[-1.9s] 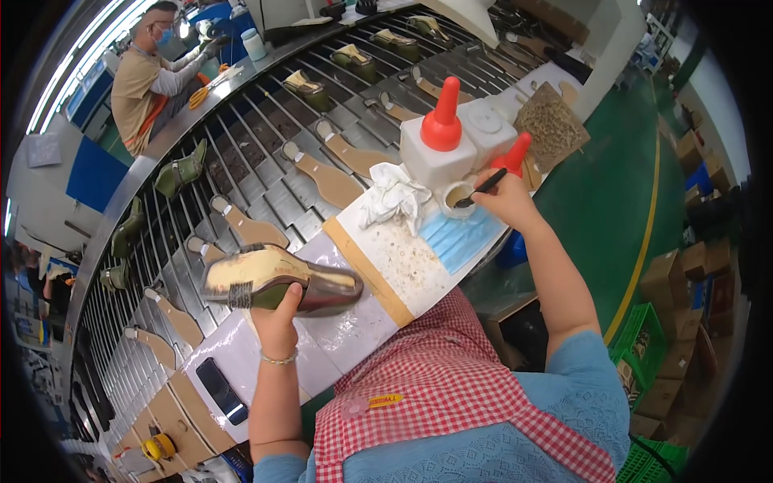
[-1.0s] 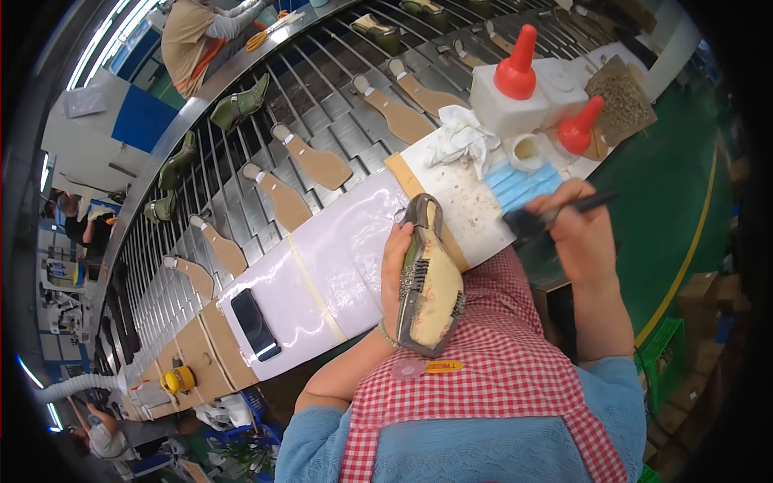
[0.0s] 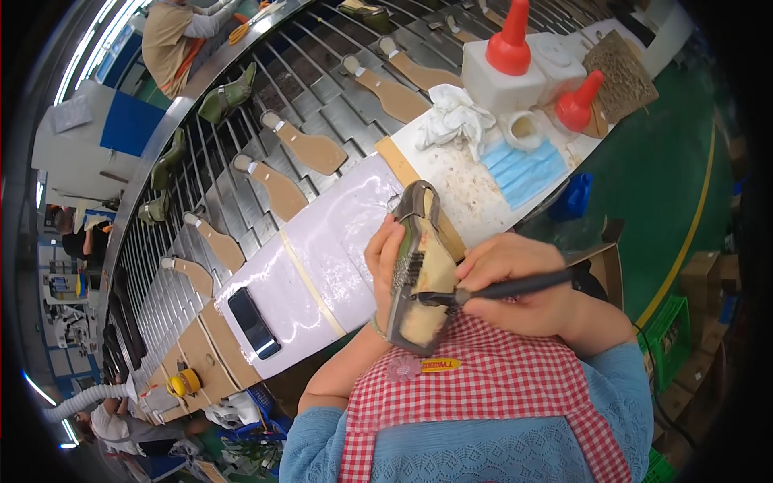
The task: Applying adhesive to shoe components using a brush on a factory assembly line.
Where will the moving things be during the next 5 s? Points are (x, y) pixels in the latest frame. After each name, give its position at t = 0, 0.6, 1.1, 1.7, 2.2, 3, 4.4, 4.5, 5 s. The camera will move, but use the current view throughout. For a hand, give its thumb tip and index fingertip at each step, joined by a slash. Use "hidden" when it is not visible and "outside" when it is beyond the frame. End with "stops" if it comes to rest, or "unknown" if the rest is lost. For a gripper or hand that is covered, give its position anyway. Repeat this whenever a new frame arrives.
black-handled glue brush: (493, 290) (485, 230) (494, 235) (560, 133) (546, 130) (573, 146) (473, 338) (471, 342) (477, 258)
green heeled shoe with metallic trim: (418, 270) (412, 255) (425, 262) (404, 262) (385, 261) (391, 252) (400, 280) (397, 280) (344, 312)
left hand: (441, 263)/(395, 226) (416, 301)/(427, 237) (428, 311)/(440, 249) (395, 303)/(406, 256) (373, 291)/(383, 248) (363, 241)/(390, 226) (381, 276)/(395, 249) (377, 274)/(392, 247) (384, 321)/(350, 276)
right hand: (476, 300)/(479, 280) (468, 237)/(468, 217) (468, 257)/(471, 237) (545, 141)/(555, 130) (539, 140)/(545, 131) (598, 142)/(583, 144) (446, 351)/(450, 335) (446, 360)/(450, 346) (463, 264)/(464, 245)

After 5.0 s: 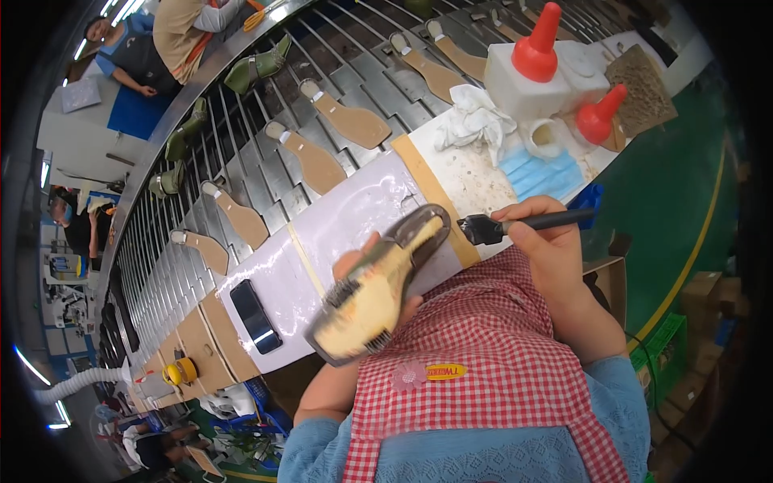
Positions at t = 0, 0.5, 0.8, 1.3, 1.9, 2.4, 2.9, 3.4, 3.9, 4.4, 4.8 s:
black-handled glue brush: (525, 223) (468, 248) (473, 255) (461, 261) (481, 217) (486, 154) (462, 131) (482, 149) (566, 132) (547, 143) (570, 151)
green heeled shoe with metallic trim: (378, 285) (385, 300) (384, 302) (379, 302) (300, 172) (318, 24) (335, 25) stops
green heeled shoe with metallic trim: (257, 66) (257, 66) (257, 66) (257, 66) (257, 66) (257, 66) (253, 60) (266, 62) (239, 165) (285, 218) (335, 242)
left hand: (423, 293)/(390, 245) (414, 313)/(370, 267) (419, 321)/(372, 278) (416, 317)/(371, 271) (267, 163)/(274, 146) (322, 30)/(318, 16) (263, 59)/(257, 40) (266, 91)/(249, 78) (192, 184)/(210, 154) (303, 236)/(274, 199) (386, 244)/(341, 202)
right hand: (512, 230)/(513, 211) (448, 258)/(450, 246) (449, 258)/(456, 247) (438, 272)/(440, 260) (461, 231)/(461, 216) (472, 170)/(470, 155) (450, 146)/(451, 133) (470, 160)/(471, 149) (557, 142)/(565, 129) (544, 154)/(547, 141) (575, 144)/(566, 146)

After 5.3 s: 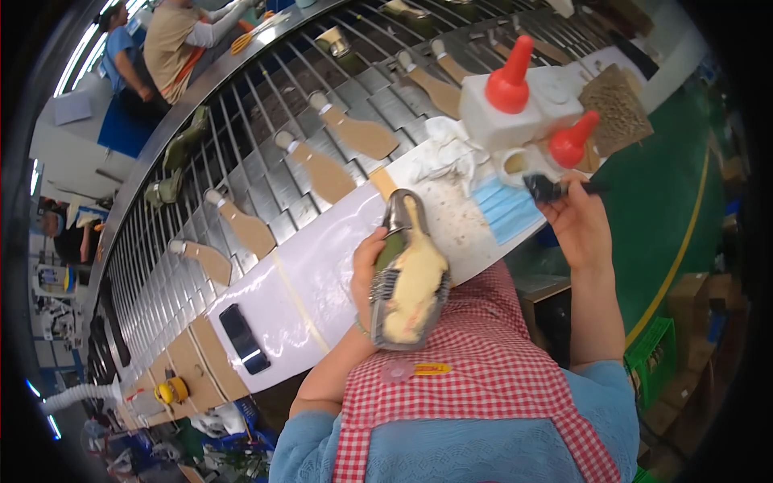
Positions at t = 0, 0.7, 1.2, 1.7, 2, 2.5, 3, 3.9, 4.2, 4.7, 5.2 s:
black-handled glue brush: (563, 188) (475, 314) (499, 272) (465, 262) (462, 308) (466, 319) (532, 168) (535, 181) (550, 177) (439, 334) (438, 374)
green heeled shoe with metallic trim: (407, 272) (413, 280) (368, 279) (392, 284) (398, 289) (401, 291) (368, 291) (336, 289) (361, 287) (381, 308) (382, 313)
left hand: (420, 272)/(381, 236) (415, 275)/(386, 253) (340, 259)/(368, 234) (375, 341)/(411, 267) (380, 348)/(417, 279) (380, 345)/(418, 272) (345, 321)/(373, 271) (287, 295)/(349, 255) (306, 270)/(378, 255) (351, 289)/(401, 280) (354, 300)/(400, 284)
right hand: (574, 181)/(562, 179) (452, 328)/(458, 311) (492, 285)/(488, 253) (449, 273)/(451, 257) (436, 315)/(443, 302) (443, 333)/(447, 317) (524, 172)/(533, 164) (545, 172)/(539, 182) (570, 180)/(558, 178) (422, 353)/(422, 335) (420, 388)/(420, 375)

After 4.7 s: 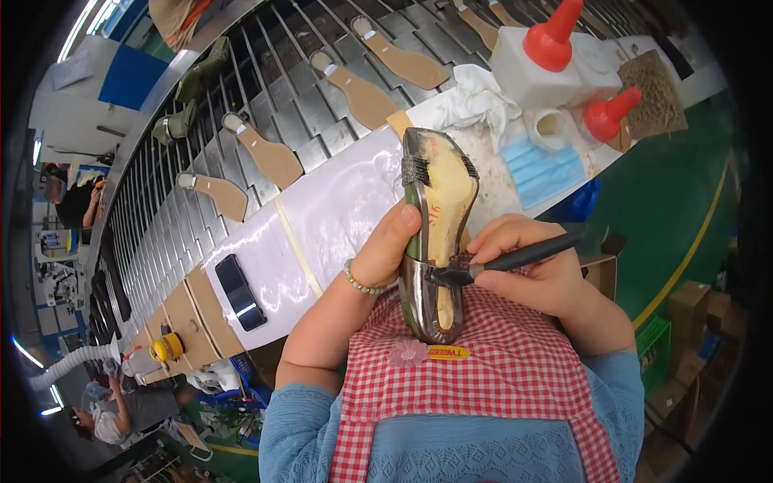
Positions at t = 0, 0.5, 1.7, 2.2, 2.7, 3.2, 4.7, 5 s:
black-handled glue brush: (505, 260) (502, 307) (468, 223) (450, 249) (447, 253) (473, 211) (444, 180) (440, 193)
green heeled shoe with metallic trim: (436, 229) (436, 236) (367, 279) (366, 283) (361, 280) (269, 108) (321, 8) (321, 8)
left hand: (407, 203)/(452, 206) (410, 215)/(449, 212) (394, 305)/(365, 254) (402, 329)/(367, 256) (400, 311)/(345, 250) (209, 118)/(233, 94) (210, 78)/(216, 75) (203, 95)/(211, 85)
right hand: (484, 282)/(487, 260) (479, 324)/(484, 307) (448, 234)/(453, 220) (429, 258)/(435, 245) (424, 262)/(430, 249) (455, 224)/(458, 209) (431, 193)/(433, 176) (425, 204)/(427, 187)

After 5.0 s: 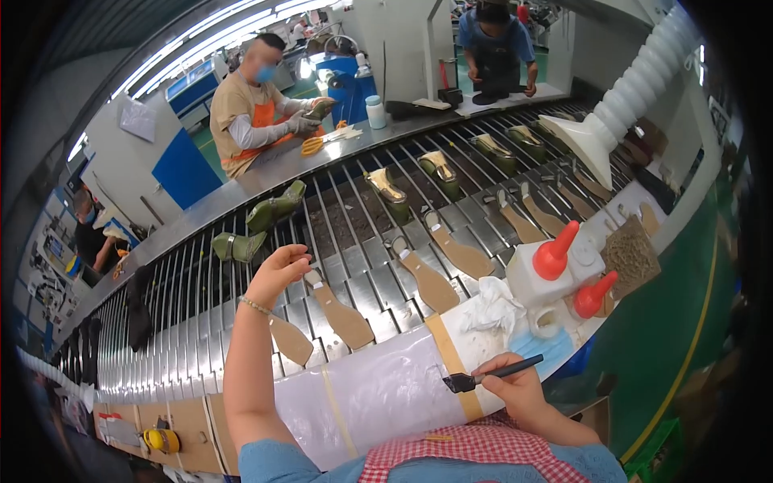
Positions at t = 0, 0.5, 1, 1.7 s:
black-handled glue brush: (493, 373) (492, 368) (479, 358) (478, 353)
green heeled shoe with metallic trim: (318, 110) (318, 110) (295, 249) (292, 240)
left hand: (305, 259)/(305, 248) (306, 271)/(304, 262) (305, 263)/(285, 255) (322, 233)/(300, 215)
right hand: (484, 380)/(484, 370) (485, 374)/(485, 363) (470, 364)/(472, 352) (470, 358)/(472, 349)

